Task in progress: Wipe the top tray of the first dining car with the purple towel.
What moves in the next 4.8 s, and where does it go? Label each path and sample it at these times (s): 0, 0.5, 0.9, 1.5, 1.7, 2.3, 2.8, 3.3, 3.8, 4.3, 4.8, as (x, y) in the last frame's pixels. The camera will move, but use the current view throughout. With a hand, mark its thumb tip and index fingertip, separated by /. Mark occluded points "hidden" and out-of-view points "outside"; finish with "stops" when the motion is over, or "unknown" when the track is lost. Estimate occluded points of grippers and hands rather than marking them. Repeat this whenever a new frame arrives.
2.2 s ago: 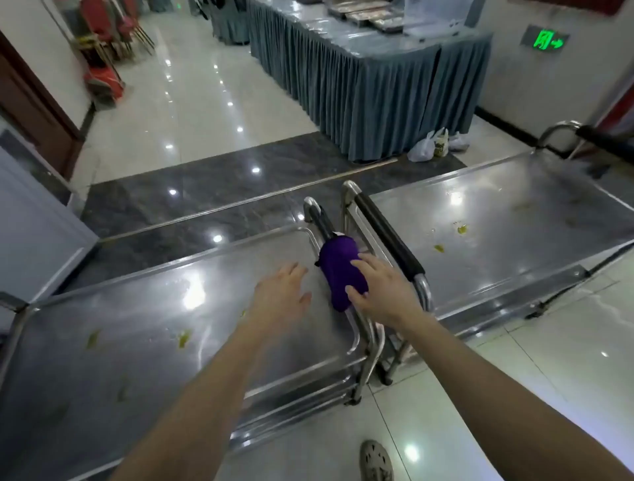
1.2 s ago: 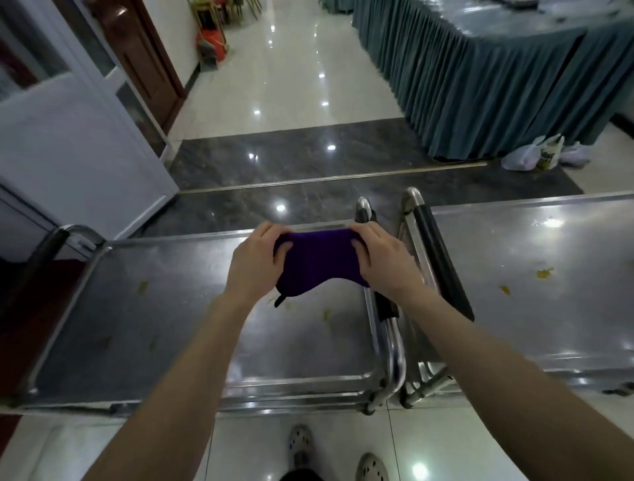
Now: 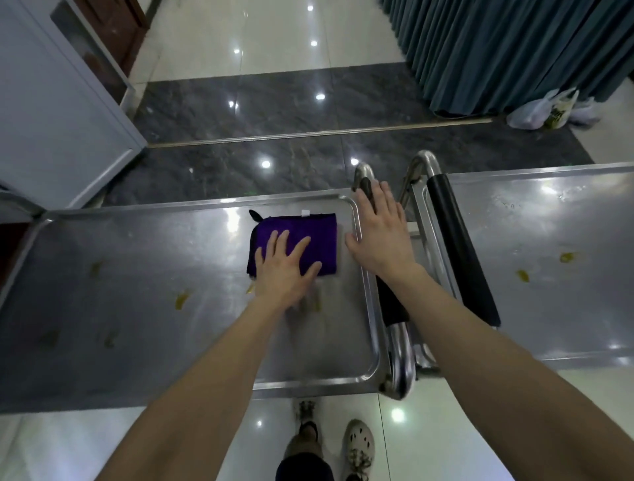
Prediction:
purple towel: (293, 245) (302, 226) (300, 227) (299, 326) (288, 263) (293, 312) (216, 284) (290, 262) (219, 281) (306, 256) (231, 344)
left hand: (318, 261)/(305, 235) (345, 235)/(325, 210) (340, 222)/(333, 204) (337, 327)/(328, 299) (326, 257)/(315, 235) (335, 315)/(324, 285) (256, 279)/(243, 256) (333, 266)/(322, 241) (259, 272)/(243, 251) (350, 262)/(339, 235) (274, 341)/(259, 311)
right hand: (349, 230)/(361, 189) (365, 238)/(362, 197) (359, 239)/(360, 201) (359, 240)/(356, 213) (353, 244)/(354, 220) (351, 230)/(352, 214) (358, 235)/(351, 212) (356, 233)/(351, 212) (354, 241)/(350, 219) (354, 230)/(349, 213) (336, 224)/(333, 204)

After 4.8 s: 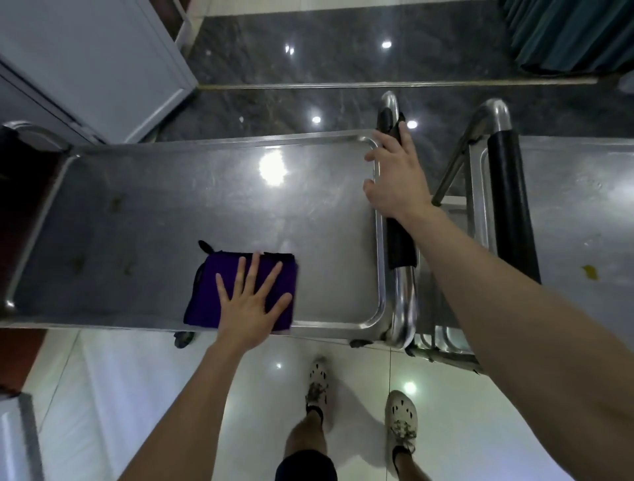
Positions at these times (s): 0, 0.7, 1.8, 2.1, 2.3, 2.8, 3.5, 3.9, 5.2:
purple towel: (242, 291) (263, 184) (183, 277) (183, 278) (193, 277) (90, 267) (135, 198) (93, 158) (161, 226)
left hand: (286, 296)/(275, 264) (303, 183)/(295, 161) (130, 319)/(139, 294) (53, 270)/(60, 249) (6, 232)/(7, 205) outside (4, 166)/outside outside outside
right hand: (368, 181)/(368, 157) (360, 198)/(368, 176) (178, 308)/(200, 276) (146, 282)/(178, 250) (153, 274)/(195, 253) (45, 284)/(82, 256) (105, 196)/(143, 176) (59, 163)/(88, 142) (133, 217)/(172, 202)

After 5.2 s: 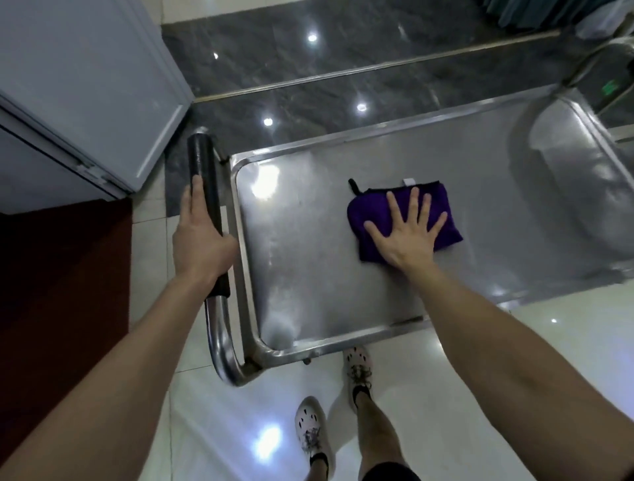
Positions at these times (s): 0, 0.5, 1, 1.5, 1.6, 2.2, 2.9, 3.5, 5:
purple towel: (402, 222) (262, 181) (289, 312) (453, 287) (450, 286) (473, 170) (411, 260) (474, 210) (447, 445)
left hand: (224, 237)/(195, 176) (222, 232)/(191, 176) (225, 245)/(196, 173) (294, 243)/(276, 174) (345, 270)/(328, 194) (372, 270)/(350, 198) (363, 273)/(342, 201) (362, 270)/(341, 201) (453, 446)/(430, 409)
right hand: (369, 222)/(394, 196) (232, 197)/(240, 172) (259, 339)/(261, 299) (416, 291)/(443, 255) (413, 291)/(440, 256) (439, 168)/(466, 148) (386, 283)/(386, 243) (440, 215)/(456, 186) outside/(438, 403)

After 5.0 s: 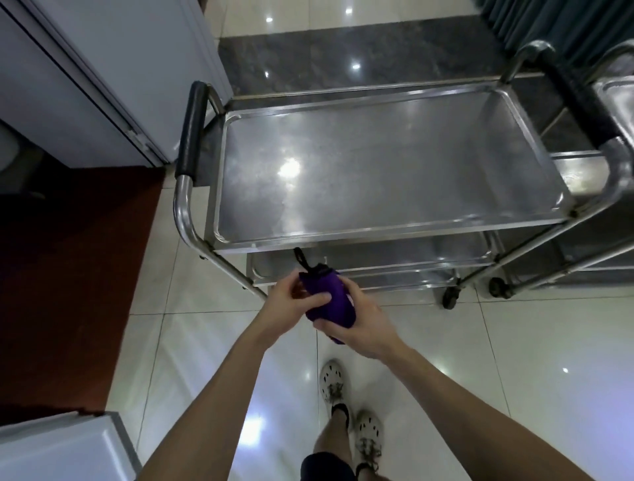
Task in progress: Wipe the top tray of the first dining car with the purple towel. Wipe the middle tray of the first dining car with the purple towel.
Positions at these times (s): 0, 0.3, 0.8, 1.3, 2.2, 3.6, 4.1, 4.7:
purple towel: (328, 299) (311, 353) (287, 342) (290, 305) (297, 271) (295, 260) (290, 263) (300, 261)
left hand: (330, 296)/(323, 276) (314, 352)/(309, 334) (265, 340)/(251, 321) (267, 296)/(272, 296) (239, 271)/(240, 275) (251, 273)/(250, 288) (250, 272)/(251, 287) (245, 269)/(243, 280)
right hand: (316, 316)/(332, 277) (324, 357)/(315, 297) (305, 334)/(307, 339) (306, 299)/(305, 292) (311, 277)/(330, 269) (273, 266)/(284, 245) (266, 271)/(277, 249) (283, 269)/(288, 250)

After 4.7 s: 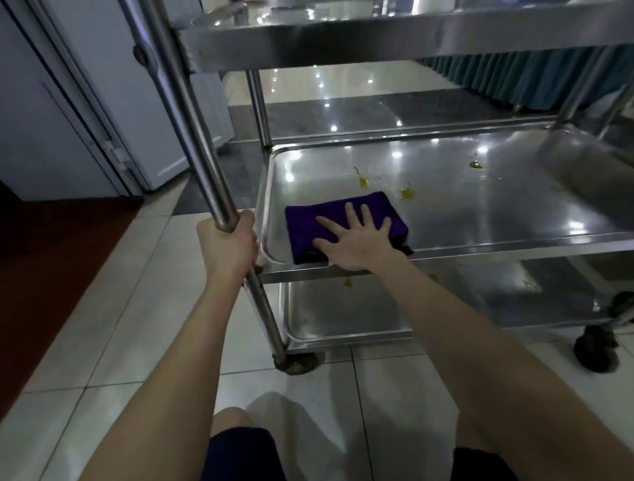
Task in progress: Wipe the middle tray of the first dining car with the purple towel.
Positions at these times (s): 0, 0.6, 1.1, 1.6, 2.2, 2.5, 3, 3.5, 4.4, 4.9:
purple towel: (345, 228) (307, 221) (415, 201) (360, 222) (432, 219) (431, 218) (558, 209) (615, 201) (618, 191) (571, 208)
left hand: (249, 217)/(242, 233) (247, 217)/(243, 233) (249, 216)/(239, 235) (243, 217)/(238, 235) (371, 220)/(367, 210) (384, 213)/(360, 199) (466, 198)/(427, 190) (462, 211)/(434, 194) (481, 208)/(441, 187) (458, 212)/(431, 190)
right hand: (315, 240)/(321, 216) (270, 234)/(285, 211) (371, 203)/(391, 184) (332, 241)/(335, 211) (393, 224)/(410, 199) (400, 221)/(409, 199) (518, 214)/(518, 188) (586, 203)/(575, 182) (595, 190)/(594, 173) (555, 217)/(537, 194)

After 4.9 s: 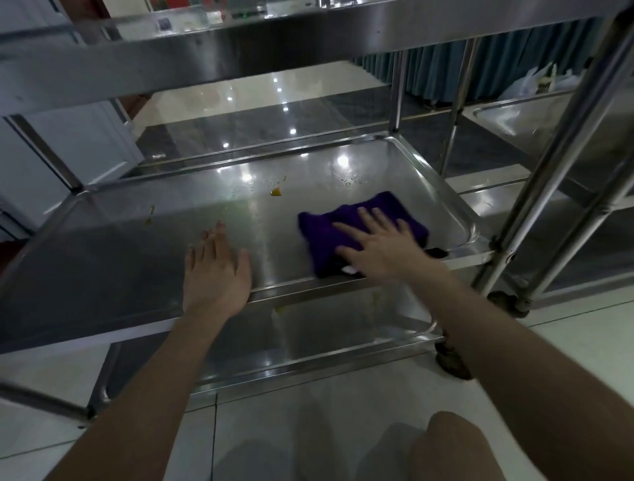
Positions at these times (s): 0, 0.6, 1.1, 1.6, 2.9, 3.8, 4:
purple towel: (363, 233) (303, 229) (431, 214) (319, 241) (191, 304) hidden hidden
left hand: (238, 252)/(216, 228) (241, 249)/(217, 217) (247, 252)/(222, 221) (216, 241)/(215, 223) (88, 273)/(96, 254) unknown
right hand: (339, 247)/(339, 218) (266, 240)/(276, 211) (397, 219)/(404, 195) (293, 259)/(289, 231) (170, 332)/(165, 296) unknown

